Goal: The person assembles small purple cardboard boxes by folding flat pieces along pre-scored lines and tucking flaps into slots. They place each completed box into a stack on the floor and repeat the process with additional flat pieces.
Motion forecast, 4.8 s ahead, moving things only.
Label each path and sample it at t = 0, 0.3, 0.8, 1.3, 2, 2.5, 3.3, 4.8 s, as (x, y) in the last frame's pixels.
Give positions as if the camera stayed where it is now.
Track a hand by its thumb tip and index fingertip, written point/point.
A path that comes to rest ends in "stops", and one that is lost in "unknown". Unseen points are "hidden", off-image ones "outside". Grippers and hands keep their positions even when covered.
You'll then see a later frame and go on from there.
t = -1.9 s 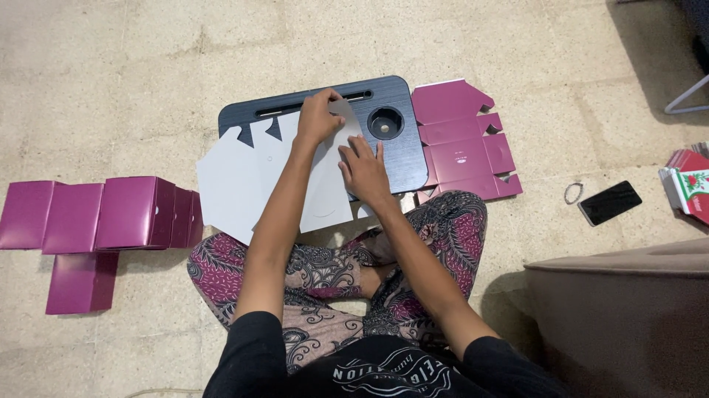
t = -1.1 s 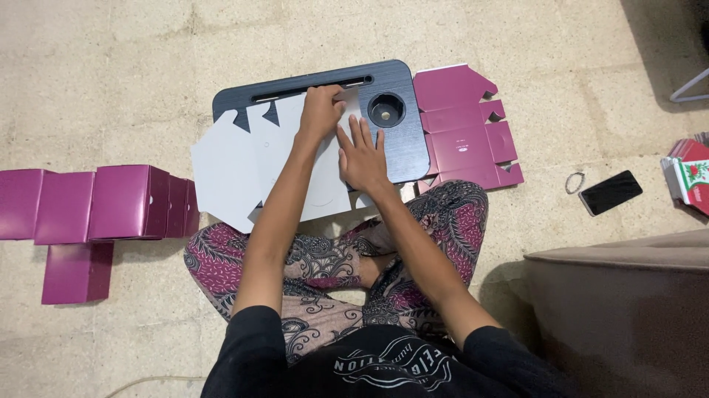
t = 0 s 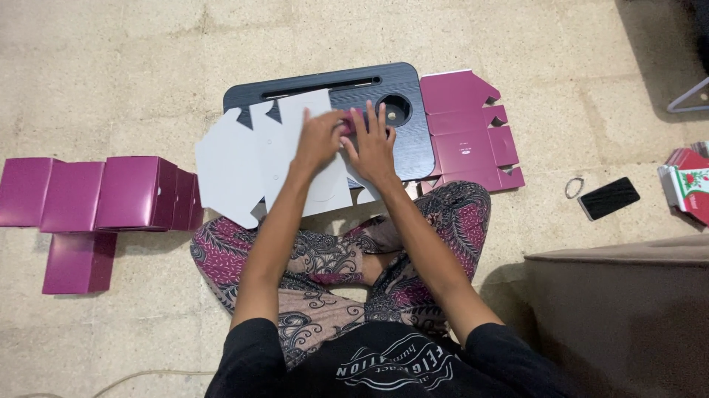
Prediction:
left hand: (347, 128)/(351, 116) (316, 127)/(305, 97) (316, 124)/(298, 86) (303, 118)/(301, 104) (301, 142)/(304, 127) (269, 123)/(248, 87) (268, 126)/(266, 117) (225, 130)/(217, 112)
right hand: (341, 138)/(353, 109) (331, 162)/(337, 140) (321, 161)/(319, 144) (316, 151)/(306, 137) (304, 149)/(303, 115) (288, 145)/(282, 133) (252, 153)/(270, 105) (254, 159)/(256, 122)

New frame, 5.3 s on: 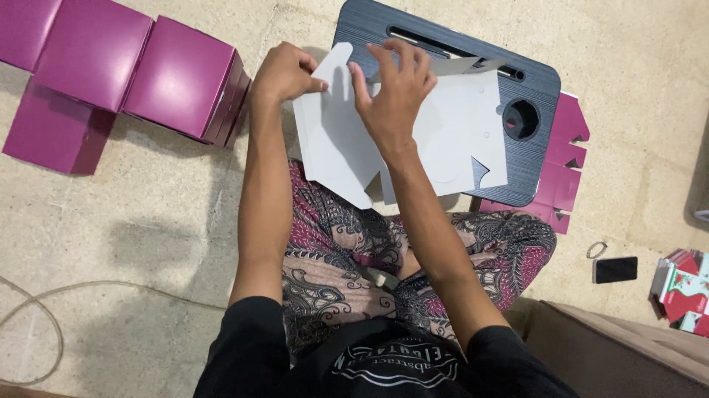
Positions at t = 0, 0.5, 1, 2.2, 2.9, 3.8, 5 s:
purple cardboard box with white inside: (399, 127) (396, 127) (423, 134) (436, 136) (435, 131) (441, 136) (442, 126)
left hand: (326, 88)/(323, 80) (325, 76)/(323, 74) (352, 74)/(362, 78) (361, 181)/(373, 173) (361, 158)/(357, 157) (372, 184)/(401, 176) (403, 146)/(420, 128)
right hand: (354, 64)/(368, 49) (343, 94)/(340, 77) (380, 98)/(370, 79) (388, 217)/(373, 165) (379, 160)/(390, 161) (415, 198)/(404, 173) (421, 200)/(431, 148)

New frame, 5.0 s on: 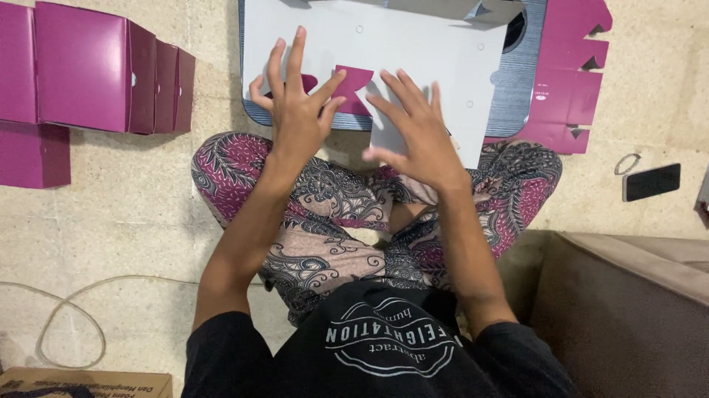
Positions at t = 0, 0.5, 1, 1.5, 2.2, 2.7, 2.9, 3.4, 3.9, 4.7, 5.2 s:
purple cardboard box with white inside: (374, 61) (385, 71) (379, 68) (382, 62) (391, 52) (344, 52) (343, 54) (342, 44) (334, 48) (339, 58) (352, 106)
left hand: (344, 93)/(351, 68) (404, 176)/(417, 123) (397, 120)/(403, 125) (407, 113)/(396, 92) (407, 114)/(414, 90) (391, 124)/(379, 76) (414, 154)/(404, 128) (433, 111)/(434, 73) (433, 104)/(423, 64) (369, 97)/(325, 48) (379, 123)/(386, 63)
right hand: (359, 159)/(364, 92) (425, 157)/(414, 124) (430, 152)/(422, 127) (434, 117)/(439, 105) (429, 103)/(456, 79) (448, 148)/(449, 120) (449, 137)/(441, 125) (445, 100)/(454, 106) (436, 92)/(467, 73) (432, 124)/(442, 127) (454, 123)/(457, 124)

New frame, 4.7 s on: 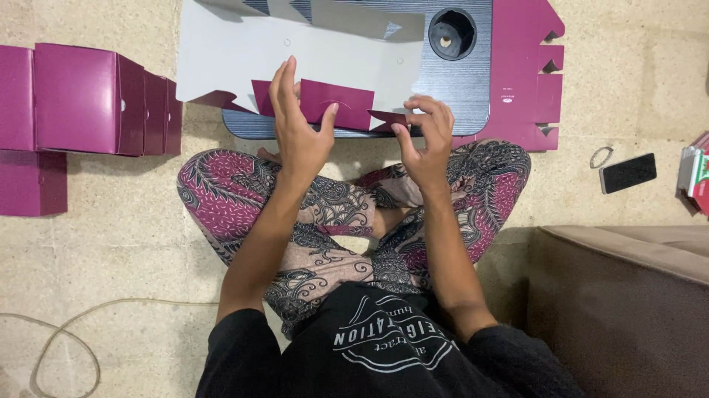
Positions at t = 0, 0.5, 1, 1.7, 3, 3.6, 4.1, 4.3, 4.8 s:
purple cardboard box with white inside: (305, 69) (312, 105) (332, 117) (331, 119) (327, 127) (357, 94) (343, 86) (347, 89) (361, 113)
left hand: (337, 103)/(290, 60) (339, 118)/(334, 62) (369, 115)/(375, 67) (373, 124)/(382, 91) (386, 144)/(363, 101) (336, 101)/(300, 53) (327, 100)/(314, 70) (360, 115)/(327, 93) (368, 130)/(364, 115)
right hand: (395, 122)/(404, 124) (409, 116)/(412, 116) (418, 120)/(422, 113) (416, 117)/(410, 120) (390, 143)/(388, 123) (414, 130)/(426, 111) (402, 126)/(417, 80) (384, 135)/(394, 88) (388, 139)/(390, 112)

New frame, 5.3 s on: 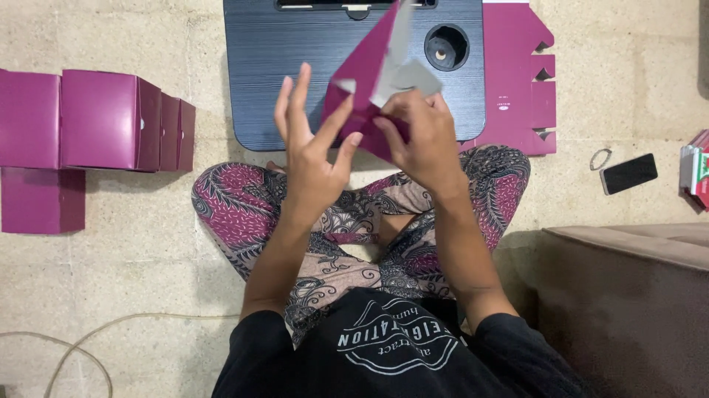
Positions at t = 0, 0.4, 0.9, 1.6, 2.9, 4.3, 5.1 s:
purple cardboard box with white inside: (377, 94) (372, 88) (358, 84) (350, 67) (316, 58) (335, 64) (347, 91)
left hand: (361, 129)/(354, 96) (334, 130)/(338, 129) (389, 131)/(394, 109) (340, 120)/(344, 116) (302, 91)/(300, 90) (324, 104)/(312, 85) (314, 119)/(311, 102)
right hand: (376, 116)/(388, 114) (344, 114)/(330, 99) (405, 123)/(383, 98) (380, 97)/(374, 84) (351, 97)/(314, 78) (337, 80)/(326, 64) (375, 104)/(390, 95)

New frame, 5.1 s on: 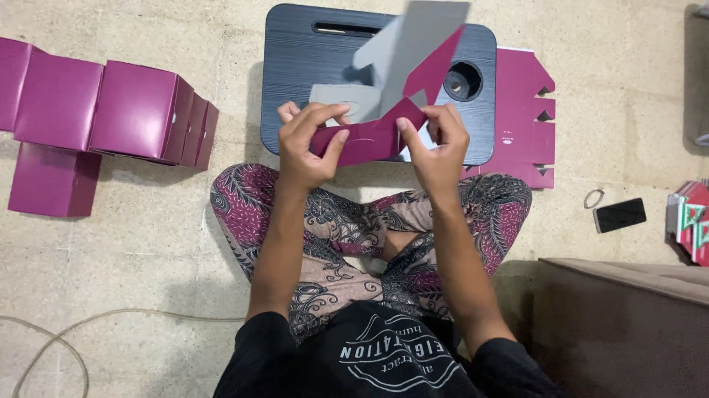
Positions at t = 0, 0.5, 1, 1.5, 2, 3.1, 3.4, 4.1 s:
purple cardboard box with white inside: (379, 105) (371, 108) (367, 92) (381, 85) (402, 89) (414, 309) (404, 299) (385, 266)
left hand: (348, 126)/(349, 109) (363, 135)/(372, 127) (376, 129)/(384, 133) (386, 144)/(388, 149) (410, 158)/(421, 153) (369, 218)/(378, 212) (372, 225)/(375, 217) (368, 214)/(373, 207)
right hand: (400, 120)/(415, 114) (389, 135)/(395, 123) (391, 129)/(392, 125) (403, 128)/(431, 137) (448, 89)/(445, 78) (426, 219)/(416, 212) (430, 215)/(424, 217) (402, 211)/(399, 201)

